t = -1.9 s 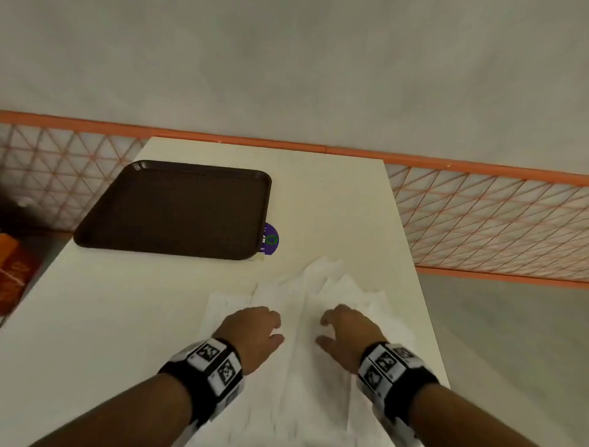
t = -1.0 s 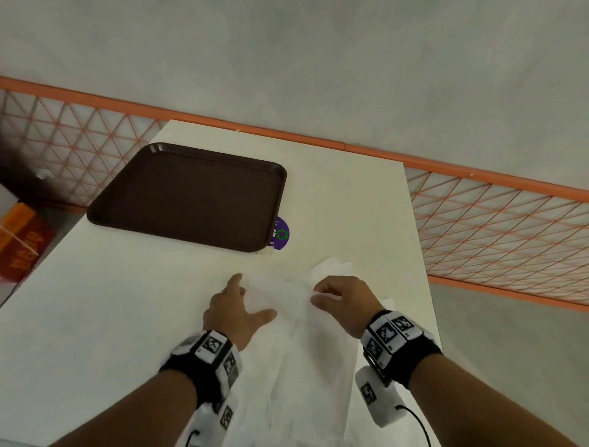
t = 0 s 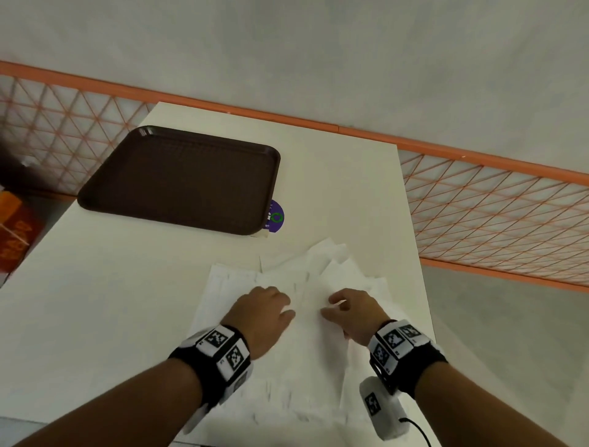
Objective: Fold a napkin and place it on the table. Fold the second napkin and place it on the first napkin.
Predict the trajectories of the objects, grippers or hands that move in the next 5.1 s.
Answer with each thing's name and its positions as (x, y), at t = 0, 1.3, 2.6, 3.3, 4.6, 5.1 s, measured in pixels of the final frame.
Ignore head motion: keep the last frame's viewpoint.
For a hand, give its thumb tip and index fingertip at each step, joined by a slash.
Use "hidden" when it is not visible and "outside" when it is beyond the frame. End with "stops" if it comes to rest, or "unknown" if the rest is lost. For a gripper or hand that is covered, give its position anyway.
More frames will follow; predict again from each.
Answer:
white paper napkin: (299, 332) (293, 336) (332, 205) stops
white paper napkin: hidden hidden hidden hidden (371, 350) (365, 332)
left hand: (296, 309)/(290, 298) (266, 331)/(256, 329) (305, 184)/(294, 189) (310, 188)/(295, 194) (367, 328)/(347, 308) (315, 310)/(305, 335)
right hand: (321, 308)/(327, 305) (320, 318)/(327, 317) (359, 197)/(366, 200) (368, 200)/(384, 194) (361, 297)/(356, 285) (371, 296)/(355, 287)

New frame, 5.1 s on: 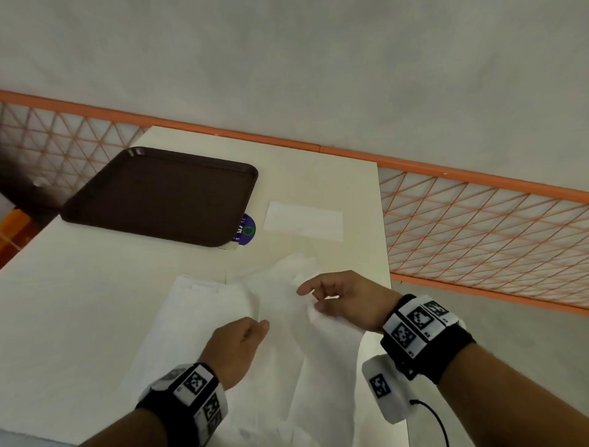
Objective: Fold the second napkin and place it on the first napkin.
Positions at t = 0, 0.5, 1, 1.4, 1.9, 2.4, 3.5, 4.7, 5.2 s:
white paper napkin: (311, 343) (310, 318) (280, 310) (252, 298) (255, 299) (268, 340) (277, 334) (286, 329) (285, 296)
left hand: (265, 320)/(255, 346) (260, 299)/(280, 342) (246, 277)/(231, 264) (219, 270)/(221, 262) (224, 286)/(223, 271) (233, 302)/(228, 303) (263, 319)/(260, 319) (283, 312)/(284, 297) (260, 274)/(259, 279)
right hand: (316, 305)/(298, 295) (329, 271)/(323, 255) (333, 293)/(330, 274) (302, 290)/(306, 280) (306, 296)/(306, 298) (322, 318)/(329, 330) (285, 326)/(293, 301) (301, 316)/(305, 308) (324, 291)/(322, 297)

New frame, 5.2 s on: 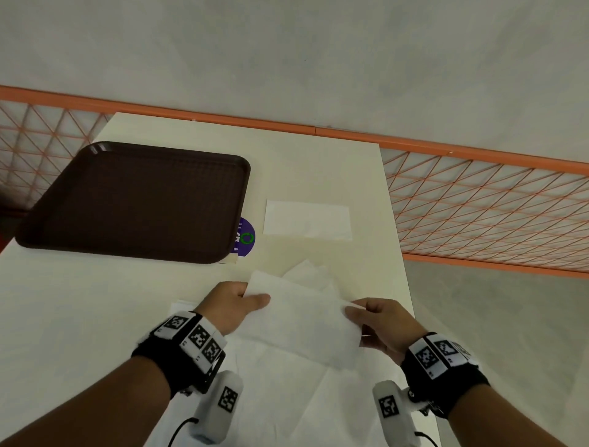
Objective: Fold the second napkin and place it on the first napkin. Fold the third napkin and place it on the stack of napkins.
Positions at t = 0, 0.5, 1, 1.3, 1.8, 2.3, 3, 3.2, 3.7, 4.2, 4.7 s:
white paper napkin: (300, 319) (314, 229) (312, 218) stops
white paper napkin: hidden hidden hidden hidden hidden (346, 392) (338, 405) (339, 400) (335, 389) (328, 389) (328, 350)
left hand: (269, 297)/(268, 300) (277, 215)/(275, 223) (280, 205)/(267, 211) (280, 206)/(261, 205) (283, 206)/(264, 212) (293, 289)/(280, 292) (310, 334)/(296, 315) (305, 334)/(294, 312) (287, 305)/(276, 314) (275, 313)/(266, 340) (295, 319)/(288, 326)
right hand: (343, 310)/(341, 315) (353, 226)/(353, 228) (343, 210)/(345, 215) (345, 214)/(350, 216) (345, 214)/(353, 217) (343, 314)/(343, 308) (340, 333)/(351, 335) (346, 331)/(354, 323) (343, 324)/(345, 309) (364, 331)/(365, 323) (371, 319)/(369, 310)

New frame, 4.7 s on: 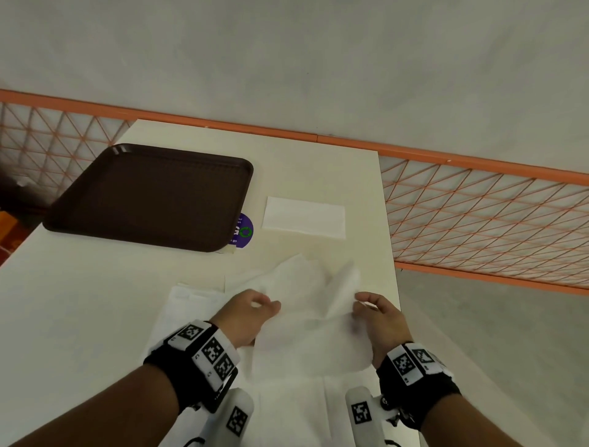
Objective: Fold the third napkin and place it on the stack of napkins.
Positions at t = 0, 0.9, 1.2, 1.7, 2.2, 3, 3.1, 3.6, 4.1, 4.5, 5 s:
white paper napkin: (311, 332) (300, 305) (299, 320) (297, 330) (304, 332) (298, 320) (300, 314) (306, 255) (308, 216) stops
left hand: (280, 300)/(275, 308) (255, 288)/(256, 286) (256, 285)/(258, 287) (280, 308)/(281, 290) (273, 321)/(269, 294) (266, 297)/(265, 298) (267, 290)/(266, 288) (268, 242)/(271, 248) (275, 201)/(270, 211) (272, 196)/(267, 199) (275, 206)/(261, 211)
right hand: (355, 308)/(353, 298) (349, 306)/(352, 308) (353, 298)/(354, 304) (315, 312)/(318, 285) (335, 327)/(339, 306) (332, 321)/(338, 318) (334, 307)/(336, 305) (339, 247)/(341, 251) (340, 211)/(344, 216) (336, 210)/(347, 216) (335, 219)/(348, 224)

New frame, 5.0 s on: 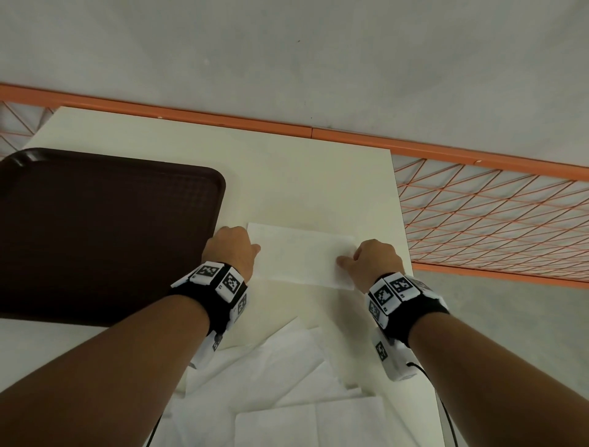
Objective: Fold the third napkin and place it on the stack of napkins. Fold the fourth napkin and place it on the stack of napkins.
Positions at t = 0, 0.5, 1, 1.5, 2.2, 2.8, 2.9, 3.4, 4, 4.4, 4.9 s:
white paper napkin: (311, 425) (311, 425) (311, 425) (301, 425) (280, 388) (294, 396) (297, 397) (299, 394) (287, 388) (283, 400) (277, 409)
left hand: (257, 242)/(238, 249) (272, 310)/(262, 306) (262, 437)/(250, 412) (261, 432)/(251, 422) (255, 419)/(238, 383) (268, 432)/(269, 414) outside/(264, 431) outside (255, 436)/(256, 400) (243, 438)/(242, 423) outside/(261, 397)
right hand: (340, 258)/(357, 262) (320, 373)/(322, 357) (308, 431)/(309, 413) (331, 440)/(330, 430) outside (337, 440)/(351, 443) (347, 432)/(356, 429) (360, 415)/(341, 408) (294, 435)/(294, 398) (296, 438)/(297, 425) outside/(287, 424)

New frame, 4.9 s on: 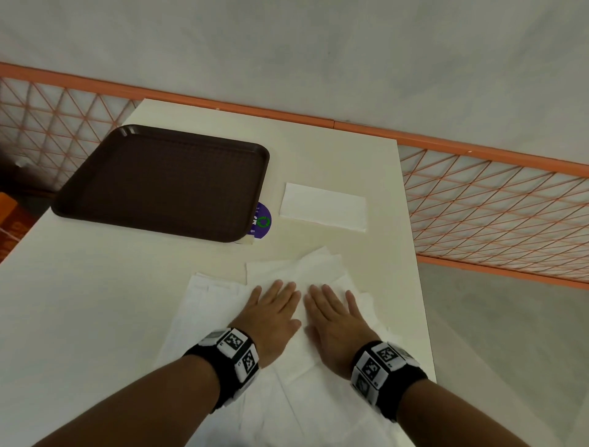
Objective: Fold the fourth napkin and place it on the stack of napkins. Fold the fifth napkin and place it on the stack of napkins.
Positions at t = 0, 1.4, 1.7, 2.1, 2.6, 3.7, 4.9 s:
white paper napkin: (302, 327) (326, 281) (327, 242) (330, 203) (327, 204) stops
white paper napkin: hidden hidden hidden hidden hidden (307, 337) (309, 316)
left hand: (301, 317)/(298, 286) (284, 276)/(280, 278) (287, 218)/(286, 217) (289, 192)/(286, 194) (288, 192)/(285, 198) (296, 288)/(279, 288) (297, 257)/(299, 258)
right hand: (313, 321)/(315, 313) (354, 269)/(355, 273) (361, 238)/(361, 241) (359, 198)/(366, 201) (357, 199)/(366, 202) (337, 287)/(346, 271) (347, 293)/(351, 265)

